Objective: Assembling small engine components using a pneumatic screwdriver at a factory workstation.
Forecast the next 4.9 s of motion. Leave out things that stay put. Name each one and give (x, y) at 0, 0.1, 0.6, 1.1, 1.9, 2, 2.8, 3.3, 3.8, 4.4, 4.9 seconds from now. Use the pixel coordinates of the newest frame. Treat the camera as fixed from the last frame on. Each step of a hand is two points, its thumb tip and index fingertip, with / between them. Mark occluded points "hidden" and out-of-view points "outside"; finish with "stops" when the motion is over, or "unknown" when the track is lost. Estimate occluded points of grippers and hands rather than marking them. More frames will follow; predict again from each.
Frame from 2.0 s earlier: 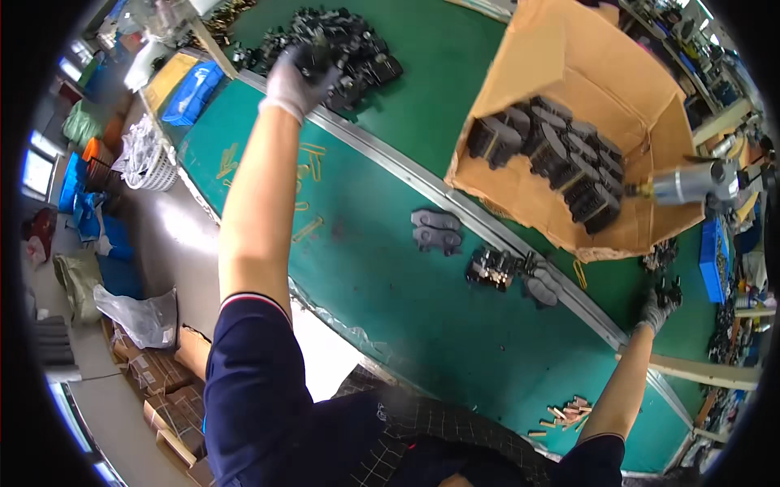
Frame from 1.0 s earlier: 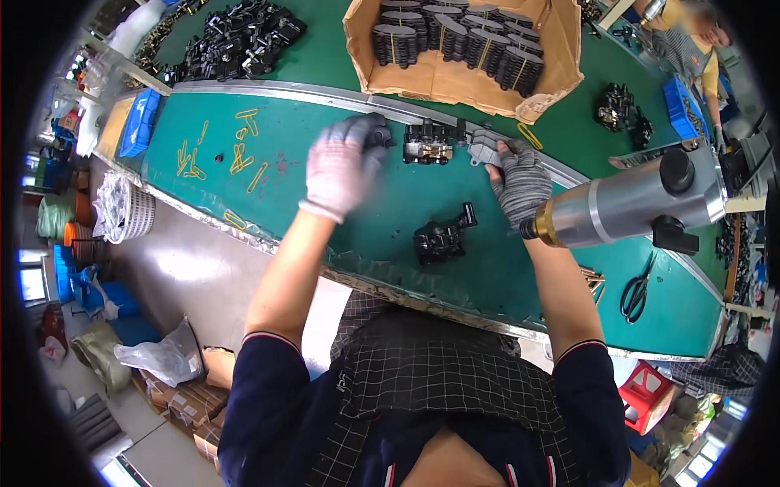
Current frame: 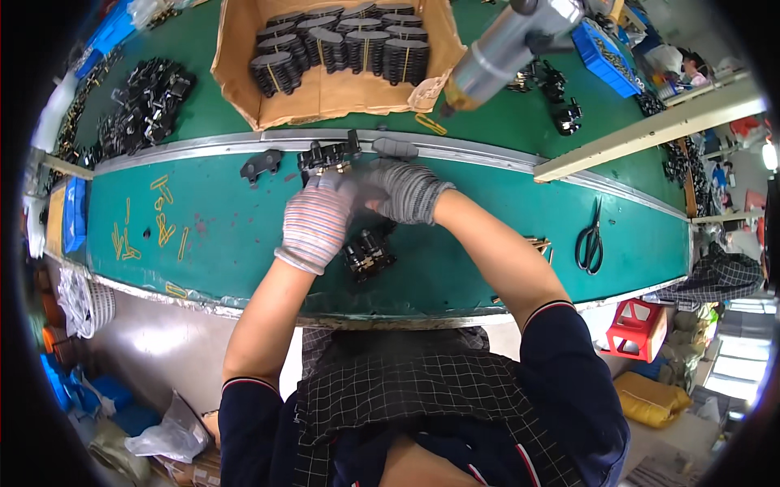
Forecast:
silver pneumatic screwdriver: (502, 55) (502, 55) (502, 55) (502, 55) (502, 55) (502, 55) (502, 55) (502, 55) (502, 55) (503, 41) (503, 27)
black brake caliper: (368, 252) (368, 252) (357, 225) (366, 218) (366, 218) (374, 211) (379, 240) (389, 249) (352, 254) (394, 234) (370, 227)
dark eared brake pad: (360, 192) (361, 186) (384, 172) (385, 261) (372, 241) hidden hidden hidden hidden hidden hidden
grey oval brake pad: (372, 189) (375, 181) (402, 169) (385, 265) (359, 240) hidden hidden hidden hidden hidden hidden
copper-colored threaded pins: hidden hidden hidden hidden hidden hidden (518, 247) (433, 249) (345, 251) (395, 256) (376, 246)
left hand: (349, 208)/(349, 188) (352, 212)/(349, 187) (351, 237)/(352, 201) (370, 278)/(363, 256) (338, 263)/(338, 237) (355, 255)/(364, 231) (389, 252)/(380, 218) (371, 229)/(380, 226) (337, 224)/(367, 221) (360, 204)/(396, 206) (327, 195)/(367, 197)
right hand: (367, 208)/(367, 183) (371, 204)/(370, 185) (402, 196)/(410, 180) (403, 267)/(396, 253) (390, 246)/(388, 221) (388, 242)/(389, 217) (518, 252)/(518, 245) (443, 258)/(445, 247) (361, 254)/(368, 248) (400, 274)/(402, 254) (485, 13)/outside

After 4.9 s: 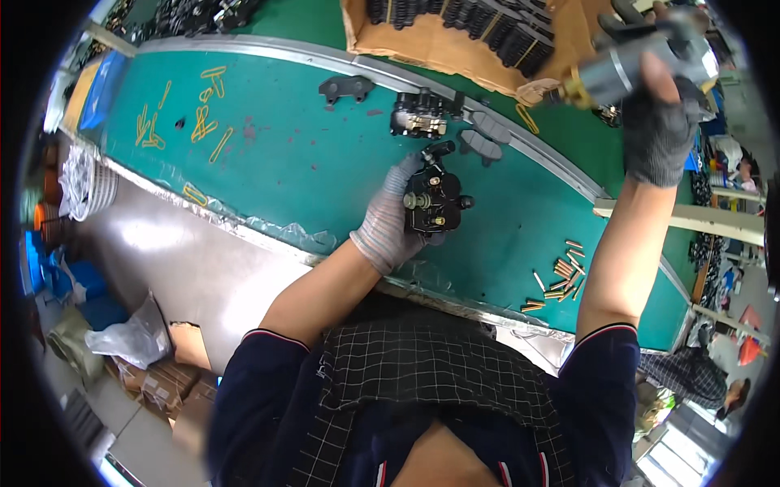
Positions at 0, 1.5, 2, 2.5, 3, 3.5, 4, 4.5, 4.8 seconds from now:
silver pneumatic screwdriver: (634, 71) (606, 251) (595, 257) (679, 236) (617, 101) stops
black brake caliper: (434, 198) (450, 227) (450, 229) (430, 225) (160, 28) hidden hidden hidden hidden
dark eared brake pad: (346, 88) (346, 88) (346, 88) (346, 88) (346, 88) (329, 95) (399, 221) (418, 221) (408, 140)
grey oval brake pad: (480, 145) (480, 145) (480, 145) (480, 145) (466, 147) (466, 167) (411, 219) (421, 216) (411, 135)
copper-colored threaded pins: (439, 220) (454, 256) (453, 258) hidden hidden hidden hidden hidden hidden
left hand: (408, 151)/(442, 167) (432, 176)/(463, 198) (421, 182)/(458, 204) (408, 183)/(439, 195) (161, 30)/(164, 29) (327, 109)/(317, 79) (391, 220)/(393, 201) (404, 224)/(406, 201) (387, 152)/(383, 127)
right hand: (657, 68)/(644, 25) (598, 311)/(584, 188) (588, 323)/(559, 228) (707, 324)/(704, 164) (477, 165)/(485, 144) (469, 185)/(477, 168) (419, 223)/(420, 207) (440, 234)/(446, 212) (434, 153)/(442, 130)

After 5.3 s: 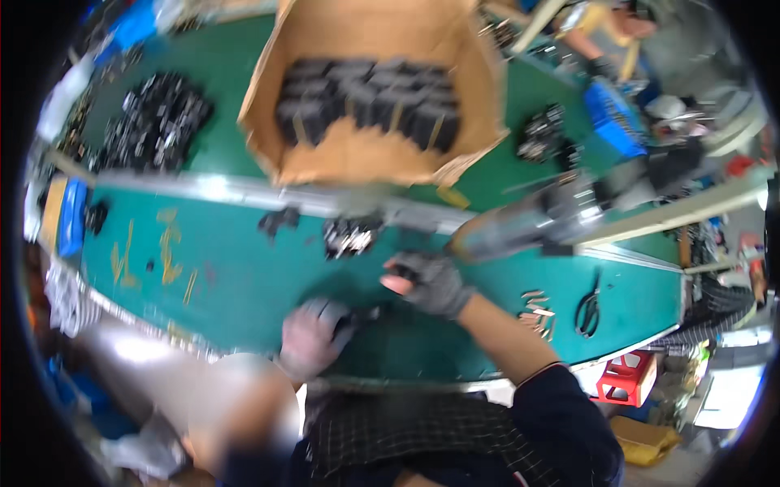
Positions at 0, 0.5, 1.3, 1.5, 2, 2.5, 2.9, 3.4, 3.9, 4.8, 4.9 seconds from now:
black brake caliper: (352, 235) (346, 234) (369, 250) (379, 243) (384, 267) (416, 301) (409, 303) (402, 294) (410, 293) stops
dark eared brake pad: (363, 317) (360, 287) (390, 285) (390, 285) (390, 285) (396, 336) (396, 351) (392, 345) (411, 342) (407, 335) (405, 335)
grey oval brake pad: (366, 312) (363, 283) (390, 281) (390, 281) (390, 281) (398, 331) (397, 346) (392, 340) (413, 338) (407, 330) (405, 330)
left hand: (352, 329)/(343, 313) (344, 303)/(339, 289) (355, 287)/(357, 274) (364, 294)/(369, 283) (371, 307)/(379, 296) (369, 335)/(376, 323) (366, 357)/(373, 338) (369, 355)/(371, 338) (394, 331)/(396, 301) (384, 326)/(389, 308) (388, 340)/(392, 320)
right hand: (381, 286)/(390, 267) (363, 234)/(374, 231) (404, 264)/(408, 256) (421, 261)/(417, 252) (410, 258)/(403, 253) (435, 327)/(430, 323) (429, 312)/(427, 315) (429, 342)/(428, 323) (430, 352)/(429, 338) (426, 339)/(427, 324) (425, 341)/(425, 326)

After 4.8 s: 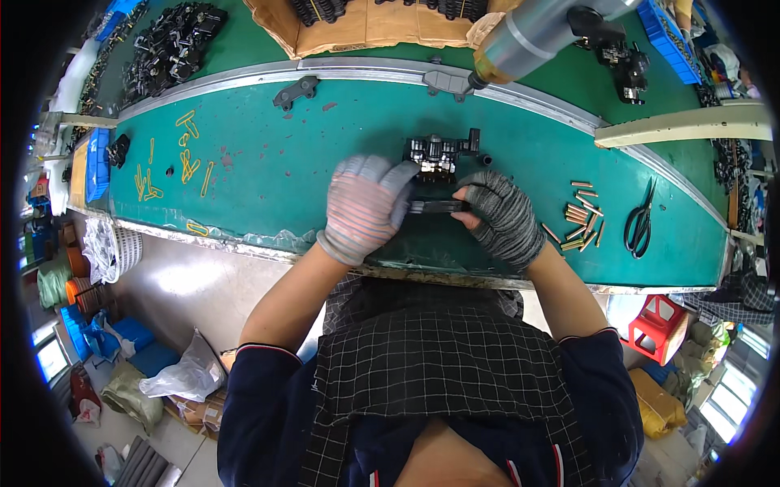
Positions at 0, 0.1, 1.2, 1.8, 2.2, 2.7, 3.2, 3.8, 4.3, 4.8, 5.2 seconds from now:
silver pneumatic screwdriver: (536, 34) (536, 34) (536, 34) (536, 34) (536, 34) (536, 34) (536, 34) (536, 34) (536, 34) (573, 6) (528, 81)
black brake caliper: (436, 157) (436, 157) (432, 125) (439, 160) (446, 198) (403, 190) (409, 181) (409, 161) (401, 144) (409, 179) (386, 196)
dark eared brake pad: (436, 209) (434, 210) (451, 152) hidden hidden hidden hidden hidden hidden hidden hidden
grey oval brake pad: (436, 203) (434, 204) (454, 148) hidden hidden hidden hidden hidden hidden hidden hidden
copper-colored threaded pins: hidden hidden hidden (581, 183) (516, 183) (418, 173) (432, 208) (430, 184) (423, 166) (411, 195) (402, 220)
left hand: (408, 194)/(413, 170) (411, 210)/(415, 183) (425, 162)/(438, 140) (443, 179)/(432, 130) (413, 159)/(447, 172) (367, 154)/(420, 165) (374, 143)/(415, 152) (370, 126)/(418, 135) (367, 111)/(410, 119) (368, 135)/(416, 131) (344, 149)/(402, 142)
right hand: (457, 214)/(458, 193) (457, 218)/(457, 199) (433, 160)/(442, 141) (585, 191)/(586, 180) (526, 194)/(528, 187) (441, 180)/(437, 162) (466, 214)/(443, 201) (465, 192)/(445, 178) (451, 172)/(438, 160) outside (494, 86)/(431, 9)

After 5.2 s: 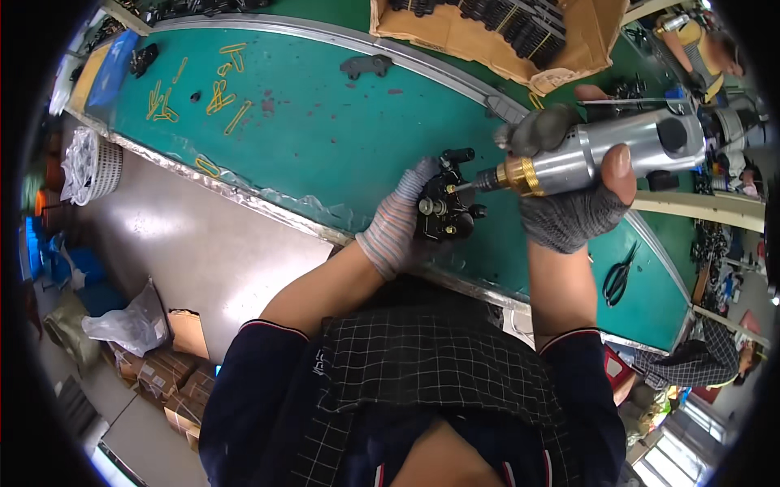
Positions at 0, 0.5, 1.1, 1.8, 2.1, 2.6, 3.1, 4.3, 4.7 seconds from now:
silver pneumatic screwdriver: (603, 155) (609, 217) (615, 205) (617, 274) (618, 262) (655, 140) (625, 8) stops
black brake caliper: (445, 203) (466, 232) (474, 208) (471, 219) (473, 212) (339, 99) outside hidden hidden
copper-colored threaded pins: (450, 229) (465, 258) (476, 237) (473, 245) (474, 239) hidden hidden hidden hidden
left hand: (424, 148)/(464, 159) (448, 177)/(486, 202) (454, 144)/(486, 176) (448, 163)/(484, 190) (449, 160)/(486, 187) (307, 68)/(344, 72) outside (610, 105)/(610, 91) (595, 120)/(608, 110)
right hand: (613, 162)/(573, 77) (617, 247)/(583, 163) (641, 223)/(609, 110) (629, 313)/(604, 213) (631, 299)/(601, 209) (663, 159)/(646, 87) (587, 184)/(620, 160) (632, 128)/(635, 132) (632, 220)/(632, 215)

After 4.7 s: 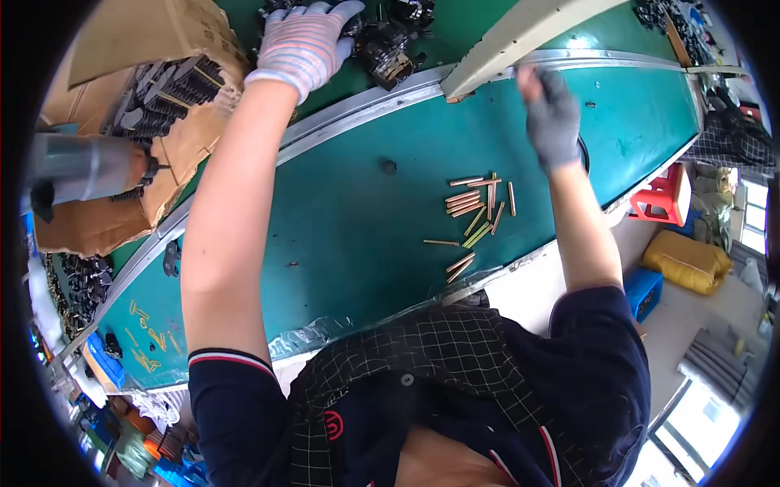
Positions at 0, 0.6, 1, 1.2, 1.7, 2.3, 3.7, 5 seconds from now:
black brake caliper: (311, 12) (310, 275) (301, 309) (301, 309) (301, 309) (301, 309) (348, 317) (303, 326)
black brake caliper: (388, 57) (397, 50) (269, 269) (259, 277) stops
dark eared brake pad: (172, 258) (172, 258) (172, 258) (181, 250) (243, 206) (345, 342) hidden hidden
grey oval brake pad: (243, 188) (243, 188) (243, 188) (248, 179) (242, 203) (336, 346) hidden hidden
copper-colored threaded pins: hidden hidden hidden hidden hidden hidden (470, 203) (331, 312)
left hand: (347, 33)/(352, 3) (312, 279)/(298, 248) (192, 261)/(170, 253) (182, 257)/(166, 248) (239, 215)/(222, 200) (332, 346)/(321, 338) (368, 315)/(340, 291) (265, 302)/(300, 262)
right hand: (508, 82)/(507, 71) (402, 55)/(377, 25) (295, 247)/(273, 218) (278, 192)/(263, 162) (264, 201)/(256, 181) (373, 324)/(354, 318) (464, 200)/(462, 192) (357, 333)/(333, 331)

